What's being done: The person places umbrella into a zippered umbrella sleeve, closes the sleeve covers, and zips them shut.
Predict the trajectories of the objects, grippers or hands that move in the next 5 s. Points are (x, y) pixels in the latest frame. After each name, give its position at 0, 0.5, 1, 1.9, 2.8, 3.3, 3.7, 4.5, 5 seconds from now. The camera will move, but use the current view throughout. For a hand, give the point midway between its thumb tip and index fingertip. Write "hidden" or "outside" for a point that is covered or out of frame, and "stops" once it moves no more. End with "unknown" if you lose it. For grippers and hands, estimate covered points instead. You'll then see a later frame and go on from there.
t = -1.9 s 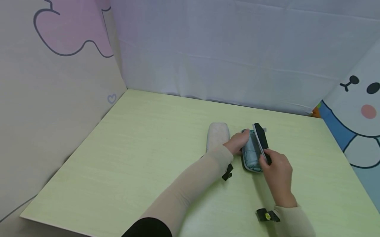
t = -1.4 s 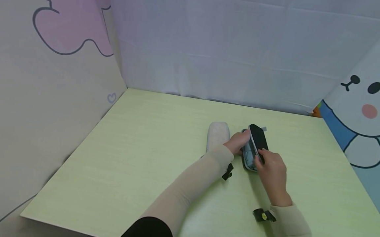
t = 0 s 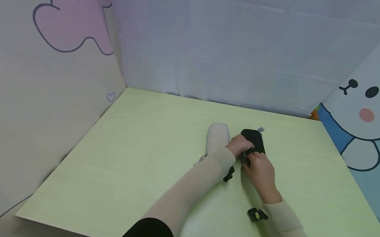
black zippered umbrella case: (254, 149) (253, 151) (255, 151) (260, 144) stops
right hand: (245, 161) (259, 152) (264, 156) (270, 150) (277, 141) (278, 141) (277, 143) (275, 145) (275, 147)

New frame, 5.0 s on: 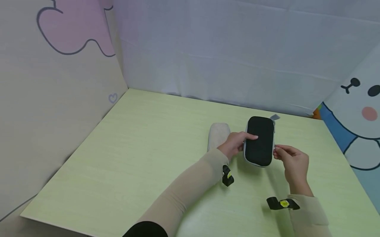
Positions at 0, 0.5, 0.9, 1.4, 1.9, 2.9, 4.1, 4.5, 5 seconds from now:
black zippered umbrella case: (259, 142) (259, 139) (257, 138) (256, 135) (255, 133) (252, 132) (252, 133) (250, 132) (250, 130)
left hand: (254, 137) (253, 135) (252, 134) (251, 131) (249, 129) (246, 129) (247, 130) (244, 129) (244, 127)
right hand: (275, 146) (274, 146) (273, 146) (273, 147) (272, 148) (271, 150) stops

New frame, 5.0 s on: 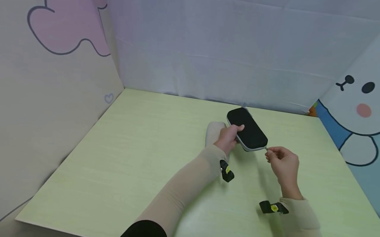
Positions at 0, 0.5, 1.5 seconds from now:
right hand: (268, 150) (266, 149) (259, 150)

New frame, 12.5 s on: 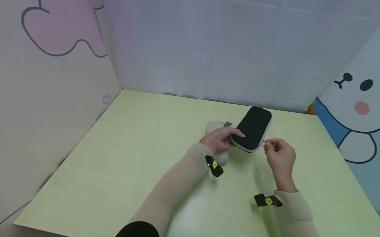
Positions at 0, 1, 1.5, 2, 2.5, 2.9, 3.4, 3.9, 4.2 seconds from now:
left hand: (242, 136) (241, 139) (241, 138) (238, 134) (239, 129) (238, 127) stops

